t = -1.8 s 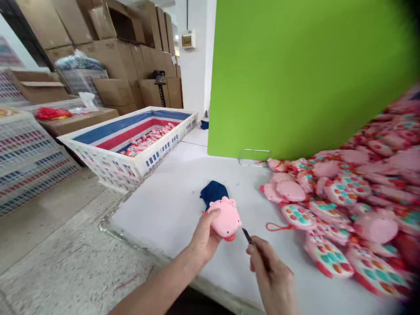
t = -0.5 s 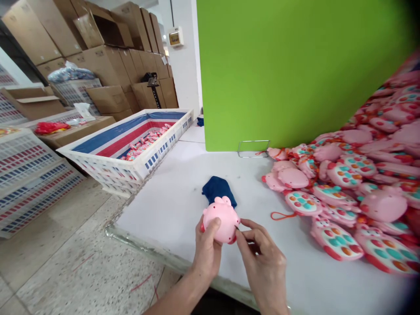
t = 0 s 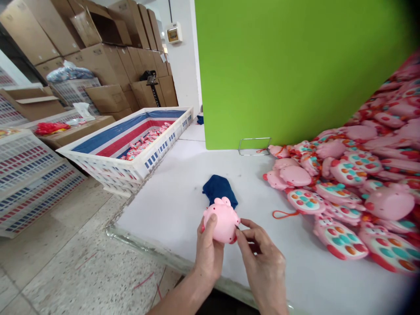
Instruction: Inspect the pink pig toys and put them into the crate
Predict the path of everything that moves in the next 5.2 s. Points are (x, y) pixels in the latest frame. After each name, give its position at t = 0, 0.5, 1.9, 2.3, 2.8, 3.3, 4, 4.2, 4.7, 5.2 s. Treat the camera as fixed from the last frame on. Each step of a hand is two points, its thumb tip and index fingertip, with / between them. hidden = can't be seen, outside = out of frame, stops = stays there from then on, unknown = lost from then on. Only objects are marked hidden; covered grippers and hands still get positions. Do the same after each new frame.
pink pig toy: (221, 222) (226, 224) (221, 225) (220, 223) (214, 227) (208, 233) (222, 240) (223, 241) (217, 238) hidden
wooden-handled carving knife: (248, 240) (253, 241) (249, 241) (247, 240) (276, 254) (275, 249) stops
left hand: (214, 214)/(221, 205) (222, 218)/(221, 217) (215, 220)/(219, 210) (215, 220)/(219, 209) (208, 217)/(213, 210) (203, 219)/(208, 218) (220, 239)/(221, 223) (226, 251)/(218, 222) (213, 228)/(213, 222) (171, 152)/(174, 151)
right hand: (239, 230)/(238, 241) (243, 235)/(241, 239) (239, 231)/(238, 242) (239, 231)/(238, 241) (252, 225)/(250, 229) (231, 227)/(227, 234) (235, 227)/(229, 226) (236, 230)/(230, 225) (247, 236)/(242, 229) (319, 241)/(327, 216)

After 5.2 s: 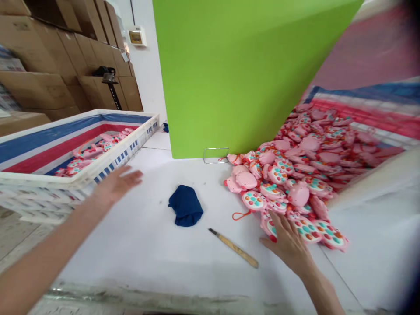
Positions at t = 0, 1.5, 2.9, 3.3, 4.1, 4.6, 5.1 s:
wooden-handled carving knife: (234, 249) (234, 249) (234, 249) (234, 249) (234, 249) (234, 249) (260, 242)
pink pig toy: (272, 225) (210, 252) (203, 260) (204, 258) (265, 258) (302, 258) (334, 267)
left hand: (130, 164)/(134, 162) (208, 246)/(211, 236) (203, 253)/(205, 241) (201, 248)/(206, 240) (208, 235)/(207, 221) (208, 244)/(209, 232) (247, 245)/(250, 240)
right hand: (265, 232)/(268, 210) (220, 250)/(219, 237) (204, 276)/(213, 242) (207, 265)/(217, 238) unknown

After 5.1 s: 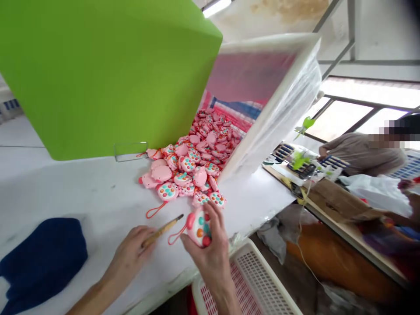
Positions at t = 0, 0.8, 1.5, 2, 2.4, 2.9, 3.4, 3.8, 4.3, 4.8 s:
pink pig toy: (200, 227) (112, 274) (78, 304) hidden outside outside outside outside outside outside
left hand: (151, 239)/(157, 233) (121, 297)/(114, 253) (51, 298)/(87, 271) outside outside outside/(44, 293) outside/(48, 292) outside/(45, 300) outside/(54, 305) outside/(63, 292)
right hand: (181, 236)/(196, 205) (132, 265)/(136, 245) outside/(88, 262) (87, 307)/(97, 270) unknown

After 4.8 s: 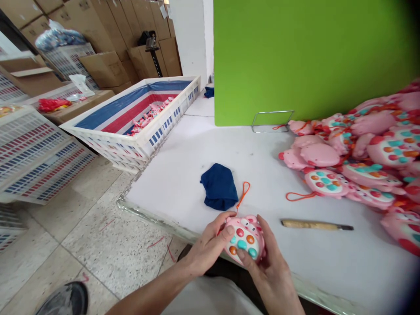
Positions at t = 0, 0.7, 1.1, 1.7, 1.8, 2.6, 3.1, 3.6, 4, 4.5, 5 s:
pink pig toy: (243, 239) (217, 215) (133, 96) hidden hidden hidden hidden hidden hidden hidden hidden
pink pig toy: (325, 182) (325, 182) (326, 180) (263, 209) (260, 214) (252, 222) (156, 110) hidden hidden hidden hidden
pink pig toy: (320, 155) (320, 155) (320, 155) (320, 155) (320, 155) (320, 155) (320, 155) (323, 155) (265, 203) (254, 215) (253, 222)
left hand: (233, 226)/(236, 215) (217, 222)/(213, 196) (171, 120)/(172, 123) (271, 217)/(262, 195) (268, 226)/(259, 201) (254, 215)/(252, 208) (153, 118)/(164, 120) (243, 183)/(244, 189) (266, 204)/(260, 194) (260, 229)/(251, 203) (261, 234)/(251, 207)
right hand: (241, 244)/(256, 218) (272, 229)/(271, 216) (333, 184)/(329, 182) (278, 215)/(289, 200) (270, 215)/(273, 205) (264, 224)/(261, 209) (318, 182)/(326, 166) (321, 168)/(316, 169) (266, 211)/(266, 202) (268, 219)/(260, 210) (276, 219)/(261, 209)

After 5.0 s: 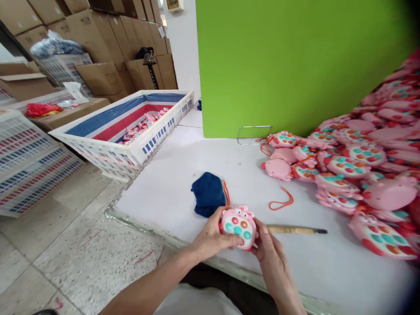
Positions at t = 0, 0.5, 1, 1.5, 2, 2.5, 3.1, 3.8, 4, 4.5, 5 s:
pink pig toy: (238, 227) (240, 230) (240, 241) (228, 249) (183, 198) (219, 235) (228, 245) (229, 252) (235, 251) (229, 244) (231, 246)
left hand: (244, 239)/(237, 214) (234, 223)/(234, 212) (238, 233)/(237, 220) (233, 282)/(238, 230) (191, 213)/(189, 184) (231, 265)/(223, 214) (227, 243)/(227, 236) (231, 240)/(225, 242) (238, 251)/(233, 241) (226, 236)/(227, 230) (229, 237)/(230, 235)
right hand: (258, 224)/(246, 215) (249, 233)/(248, 221) (246, 232)/(242, 228) (231, 244)/(227, 229) (241, 250)/(237, 240) (231, 240)/(225, 226) (242, 245)/(237, 232) (242, 244)/(235, 233) (244, 243)/(239, 236) (232, 253)/(241, 233) (247, 250)/(242, 237)

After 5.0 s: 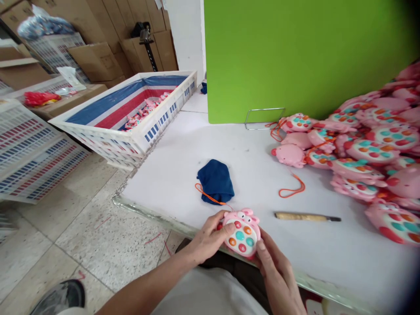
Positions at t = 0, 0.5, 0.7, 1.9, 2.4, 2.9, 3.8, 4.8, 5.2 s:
pink pig toy: (241, 233) (243, 243) (243, 240) hidden hidden (266, 227) (264, 230) (269, 233) (292, 254)
left hand: (239, 224)/(239, 222) (244, 232)/(241, 230) (249, 241)/(245, 230) unknown
right hand: (258, 237)/(251, 224) (253, 237)/(247, 230) (251, 231)/(248, 235) unknown

